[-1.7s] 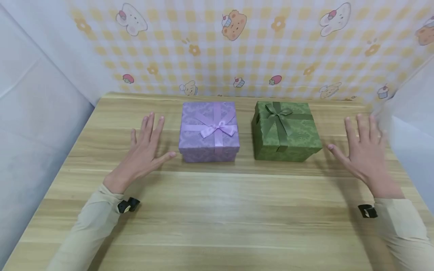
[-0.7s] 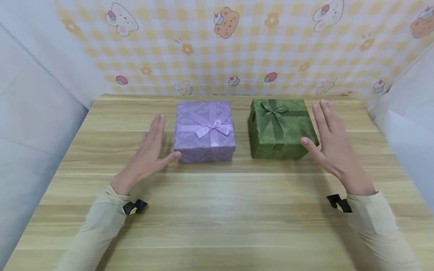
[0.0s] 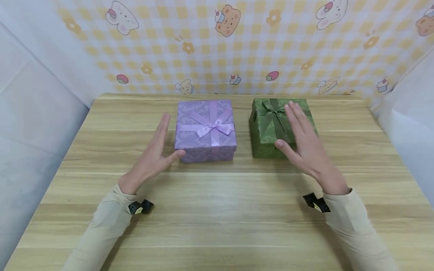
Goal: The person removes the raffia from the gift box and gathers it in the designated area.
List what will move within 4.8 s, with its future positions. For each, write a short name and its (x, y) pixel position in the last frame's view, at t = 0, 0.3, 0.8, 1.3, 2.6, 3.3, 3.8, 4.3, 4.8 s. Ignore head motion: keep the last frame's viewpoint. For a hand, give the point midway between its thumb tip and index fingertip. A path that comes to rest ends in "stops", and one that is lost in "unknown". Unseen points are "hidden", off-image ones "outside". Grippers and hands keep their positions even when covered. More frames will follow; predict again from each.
purple gift box lid with ribbon bow: (205, 125) (205, 125) (205, 125) (206, 125) (206, 124) (207, 121) (207, 117) (204, 113) (209, 107)
left hand: (173, 132) (176, 134) (181, 137) (184, 135) (184, 133) (185, 130) (185, 126) (181, 123) (185, 118)
right hand: (280, 123) (257, 128) (230, 133) (225, 136) (226, 136) (227, 133) (229, 129) stops

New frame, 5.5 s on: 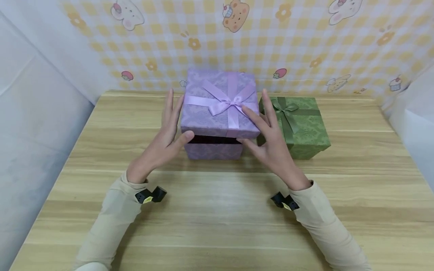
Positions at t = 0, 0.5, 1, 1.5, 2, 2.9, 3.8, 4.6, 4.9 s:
purple gift box lid with ribbon bow: (220, 103) (224, 104) (228, 100) (234, 93) (230, 103) (238, 130) (228, 121) (192, 106) (158, 111)
left hand: (184, 111) (171, 114) (192, 125) (195, 125) (195, 125) (207, 147) (194, 134) (163, 122) (128, 130)
right hand: (239, 125) (246, 123) (254, 117) (263, 114) (273, 125) (278, 120) (274, 108) (209, 131) (177, 134)

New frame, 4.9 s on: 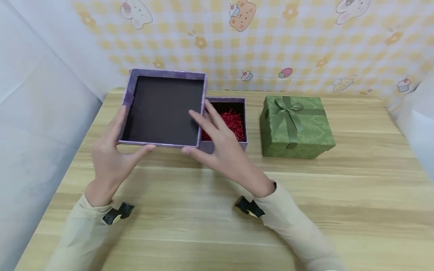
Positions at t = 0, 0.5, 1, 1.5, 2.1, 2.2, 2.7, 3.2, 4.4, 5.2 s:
purple gift box lid with ribbon bow: (165, 108) (131, 122) (139, 123) (148, 128) (151, 132) stops
left hand: (136, 126) (104, 141) (114, 137) (123, 136) (130, 141) (130, 141) (132, 142) (131, 140) (160, 108) (227, 123)
right hand: (183, 131) (149, 140) (151, 134) (158, 137) (163, 142) (163, 142) (164, 142) (159, 151) (259, 95) (237, 104)

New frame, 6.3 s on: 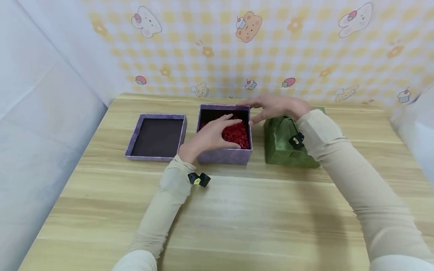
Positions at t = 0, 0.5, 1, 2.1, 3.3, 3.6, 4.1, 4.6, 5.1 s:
bunch of red raffia: (232, 135) (232, 135) (232, 135) (227, 135) (228, 129) (229, 127) (230, 126) (234, 135) (234, 174)
left hand: (239, 133) (243, 134) (237, 136) (229, 132) (232, 125) (231, 123) (230, 122) (234, 133) (240, 173)

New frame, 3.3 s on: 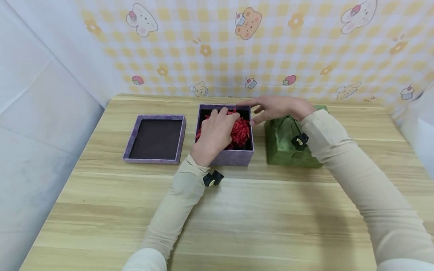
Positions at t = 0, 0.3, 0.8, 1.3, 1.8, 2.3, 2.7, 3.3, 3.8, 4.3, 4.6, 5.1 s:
bunch of red raffia: (229, 131) (229, 129) (231, 128) (236, 139) (236, 181) (235, 197) (228, 191) (227, 187) (229, 188) (233, 199) stops
left hand: (232, 125) (231, 123) (230, 122) (234, 134) (242, 176) (245, 192) (238, 189) (235, 185) (236, 184) (238, 187) (240, 184) (243, 159)

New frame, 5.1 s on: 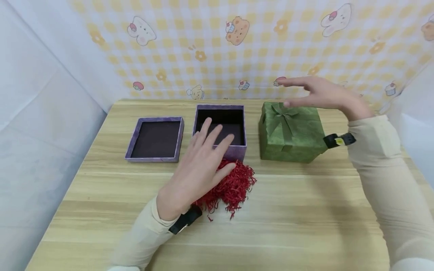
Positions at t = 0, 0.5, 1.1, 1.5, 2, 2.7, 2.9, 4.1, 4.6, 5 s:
green gift box lid with ribbon bow: (295, 126) (295, 126) (295, 126) (295, 127) (295, 127) (294, 126) (294, 126) (295, 118) (296, 115) (294, 110)
left hand: (233, 151) (273, 122) (282, 125) (277, 132) (267, 136) (268, 135) (268, 134) (272, 127) (273, 123) (272, 121)
right hand: (279, 92) (318, 110) (316, 130) (306, 138) (303, 142) (304, 138) (304, 138) (305, 133) (309, 129) (313, 121)

